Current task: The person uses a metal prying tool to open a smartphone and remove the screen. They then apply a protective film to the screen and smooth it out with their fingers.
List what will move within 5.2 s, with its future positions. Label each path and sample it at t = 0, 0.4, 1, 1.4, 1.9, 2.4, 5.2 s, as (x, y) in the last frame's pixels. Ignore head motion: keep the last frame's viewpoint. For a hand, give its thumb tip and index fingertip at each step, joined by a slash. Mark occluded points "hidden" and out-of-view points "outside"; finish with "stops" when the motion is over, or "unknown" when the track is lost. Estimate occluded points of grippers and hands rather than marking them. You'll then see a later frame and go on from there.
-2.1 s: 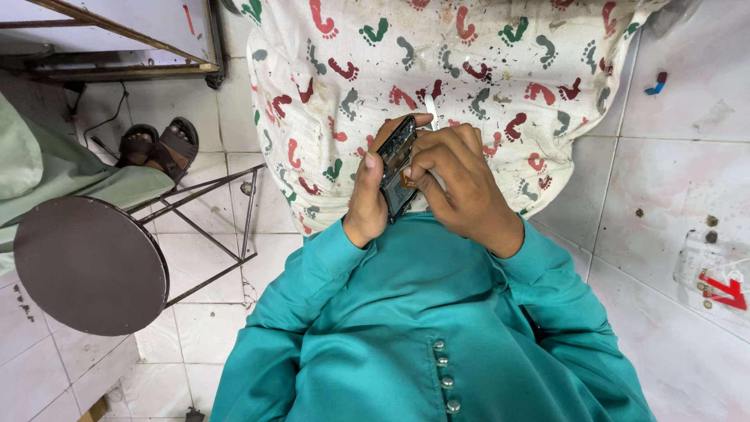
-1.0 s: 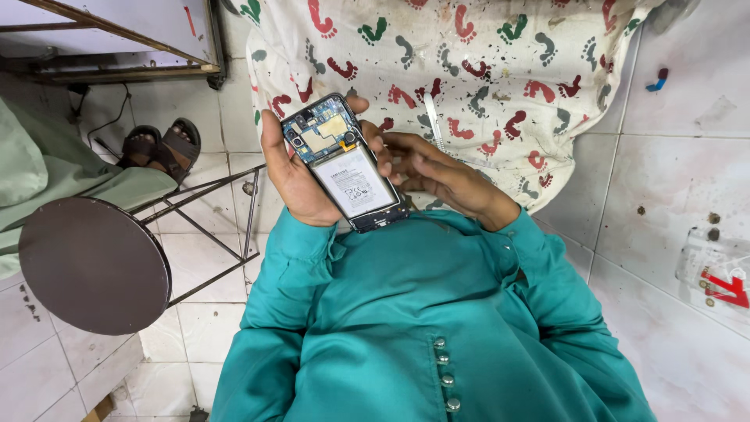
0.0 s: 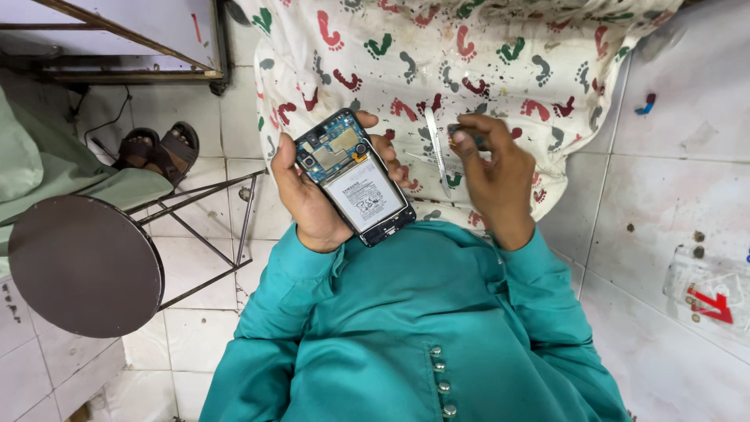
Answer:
black smartphone with exposed back: (354, 178) (372, 170) (418, 197) (427, 208) (430, 212) (414, 202) (389, 183)
small blue circuit board with yellow flex cable: (462, 137) (459, 157) (460, 149) stops
left hand: (276, 135)/(371, 127) (304, 141)/(386, 108) (401, 176)/(404, 141) (408, 183)/(414, 150) (408, 187)/(416, 157) (387, 169)/(402, 138) (366, 123)/(415, 130)
right hand: (458, 132)/(464, 116) (432, 175)/(451, 122) (440, 255)/(423, 175) (447, 269)/(437, 191) (452, 273)/(426, 187) (445, 256)/(414, 179) unknown

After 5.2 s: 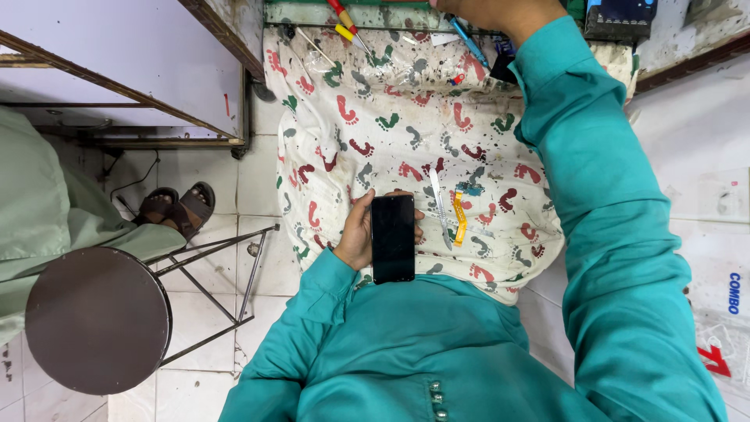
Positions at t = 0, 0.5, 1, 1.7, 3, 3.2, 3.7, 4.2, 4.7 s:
black smartphone with exposed back: (393, 238) (393, 239) (394, 241) (401, 284) (425, 275) (426, 275) (427, 272) (431, 274) (434, 275)
black screen protector sleeve labeled OG GLASS: hidden hidden hidden (540, 342) (467, 354) (467, 354) (463, 356) (467, 361) (469, 366)
left hand: (372, 185)/(416, 191) (374, 184)/(418, 189) (374, 190)/(423, 196) (392, 223)/(443, 235) (413, 279)/(442, 255) (418, 278)/(443, 253) (415, 274)/(442, 258) (418, 277)/(443, 268) (423, 279)/(444, 270)

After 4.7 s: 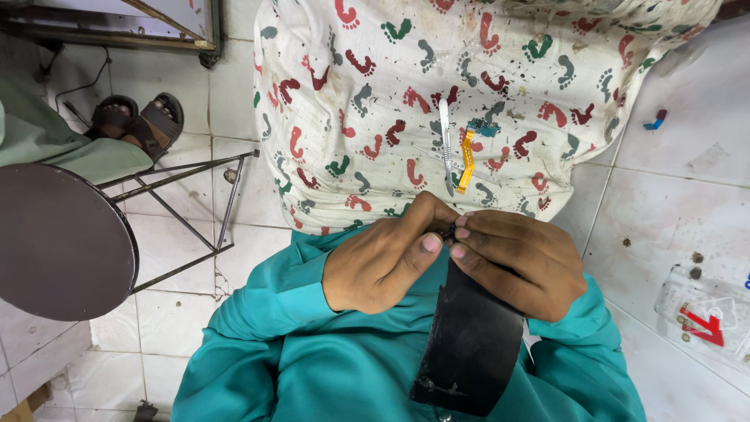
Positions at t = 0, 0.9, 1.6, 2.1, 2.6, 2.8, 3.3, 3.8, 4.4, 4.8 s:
black smartphone with exposed back: (443, 232) (442, 229) (424, 220) (412, 214) (376, 197) (376, 203) (375, 214) (386, 208) (387, 212) (391, 219)
black screen protector sleeve labeled OG GLASS: (472, 334) (468, 333) (485, 335) (614, 346) (587, 262) (589, 281) (539, 321) (499, 315) (497, 317) (495, 323)
left hand: (433, 238)/(453, 225) (434, 234)/(449, 224) (440, 237)/(450, 230) (380, 140)/(454, 163) (275, 165)/(397, 131) (275, 193)/(396, 145) (280, 215)/(399, 163) (299, 203)/(410, 158) (301, 205)/(411, 166) (315, 216)/(418, 180)
right hand: (458, 262)/(455, 249) (452, 260)/(453, 247) (459, 265)/(454, 246) (481, 222)/(505, 221) (447, 227)/(465, 215) (446, 227)/(463, 215) (442, 225)/(458, 218) (436, 220)/(449, 217) (433, 220)/(447, 213) (430, 214)/(448, 215)

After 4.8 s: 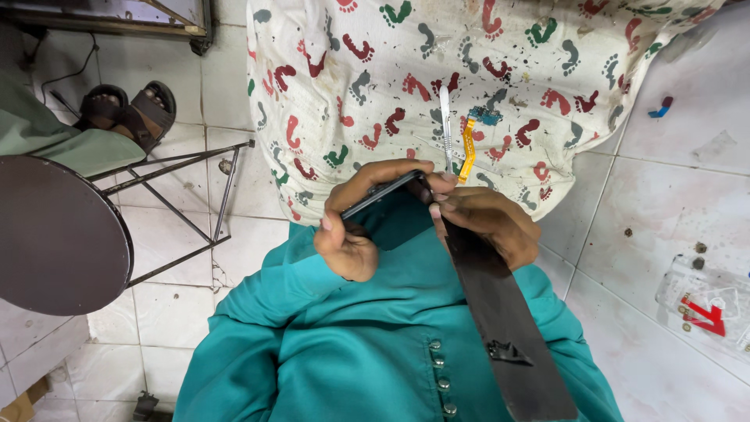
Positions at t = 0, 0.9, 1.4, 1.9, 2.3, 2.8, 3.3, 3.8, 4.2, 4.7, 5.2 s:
black smartphone with exposed back: (393, 211) (400, 217) (381, 174) (355, 163) (356, 168) (361, 165) (385, 150) (452, 246) (448, 228) (450, 229) (444, 227)
black screen protector sleeve labeled OG GLASS: (499, 316) (490, 318) (554, 81) (534, 81) stops
thin metal scalpel prying tool: (448, 134) (448, 134) (448, 134) (448, 134) (451, 131) hidden hidden hidden (530, 145) (471, 193) (454, 185)
left hand: (314, 210)/(420, 170) (337, 216)/(431, 180) (323, 133)/(400, 116) (282, 123)/(362, 95) (279, 125)/(363, 97) (281, 117)/(366, 86) (283, 126)/(353, 80) (400, 165)/(457, 199) (413, 157)/(494, 174) (399, 173)/(494, 182) (392, 185)/(498, 183)
right hand: (432, 205)/(451, 206) (436, 214)/(448, 205) (493, 129)/(505, 122) (446, 168)/(460, 156) (473, 156)/(479, 149) (513, 188)/(497, 184) (457, 207)/(465, 207) (489, 223)/(498, 221) (543, 176)/(525, 154) (473, 227)/(478, 213) (475, 228)/(472, 217)

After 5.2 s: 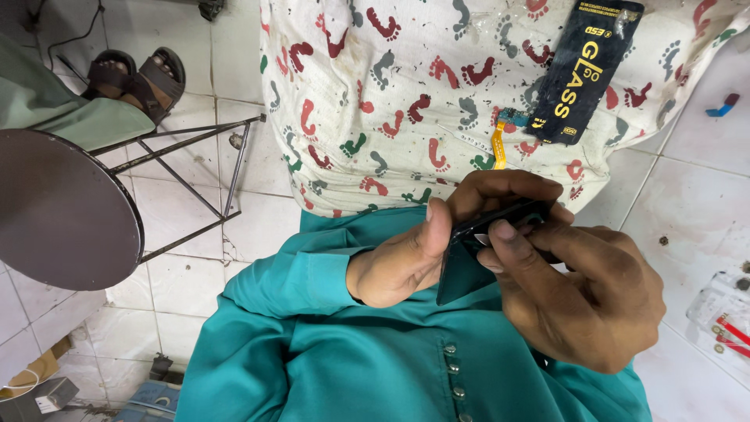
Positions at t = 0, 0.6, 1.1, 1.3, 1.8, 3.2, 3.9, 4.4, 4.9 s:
black smartphone with exposed back: (476, 249) (469, 238) (466, 237) (464, 237) (478, 233) (478, 260) (475, 271) (471, 275) (463, 260)
thin metal scalpel prying tool: (518, 246) (516, 242) (514, 242) (512, 237) (525, 241) (515, 263) (518, 279) (515, 298) (510, 259)
left hand: (422, 204)/(538, 197) (424, 212)/(529, 187) (422, 205)/(532, 196) (421, 204)/(531, 198) (414, 178)/(532, 182) (418, 225)/(531, 229) (407, 209)/(529, 238) (408, 208)/(531, 247) (408, 204)/(527, 229)
right hand: (505, 241)/(507, 236) (515, 240)/(506, 231) (508, 232)/(506, 232) (498, 229)/(505, 223) (539, 237)/(552, 236) (501, 270)/(538, 259) (507, 277)/(546, 268) (499, 286)/(545, 283) (498, 261)/(531, 247)

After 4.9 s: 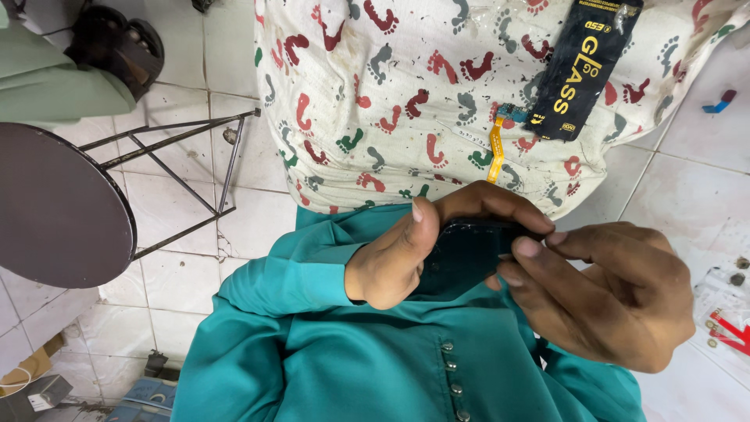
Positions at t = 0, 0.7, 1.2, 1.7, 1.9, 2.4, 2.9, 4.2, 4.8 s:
black smartphone with exposed back: (464, 258) (446, 260) (409, 284) (408, 287) (407, 287) (426, 282) (428, 283) (421, 294) (421, 295)
thin metal scalpel prying tool: (511, 257) (541, 225) hidden hidden hidden (470, 233) (531, 257) hidden hidden
left hand: (409, 202)/(528, 226) (426, 189)/(515, 216) (403, 219)/(474, 250) (404, 235)/(472, 233) (405, 232)/(469, 231) (426, 255)/(463, 257) (436, 256)/(458, 258) (432, 248)/(474, 259) (432, 246)/(474, 258)
right hand: (498, 258)/(532, 245) (492, 241)/(511, 216) (468, 246)/(472, 233) (465, 249)/(466, 232) (462, 248)/(464, 232) (469, 254)/(463, 239) (469, 258)/(463, 242) (480, 260)/(472, 245) (468, 262)/(473, 240)

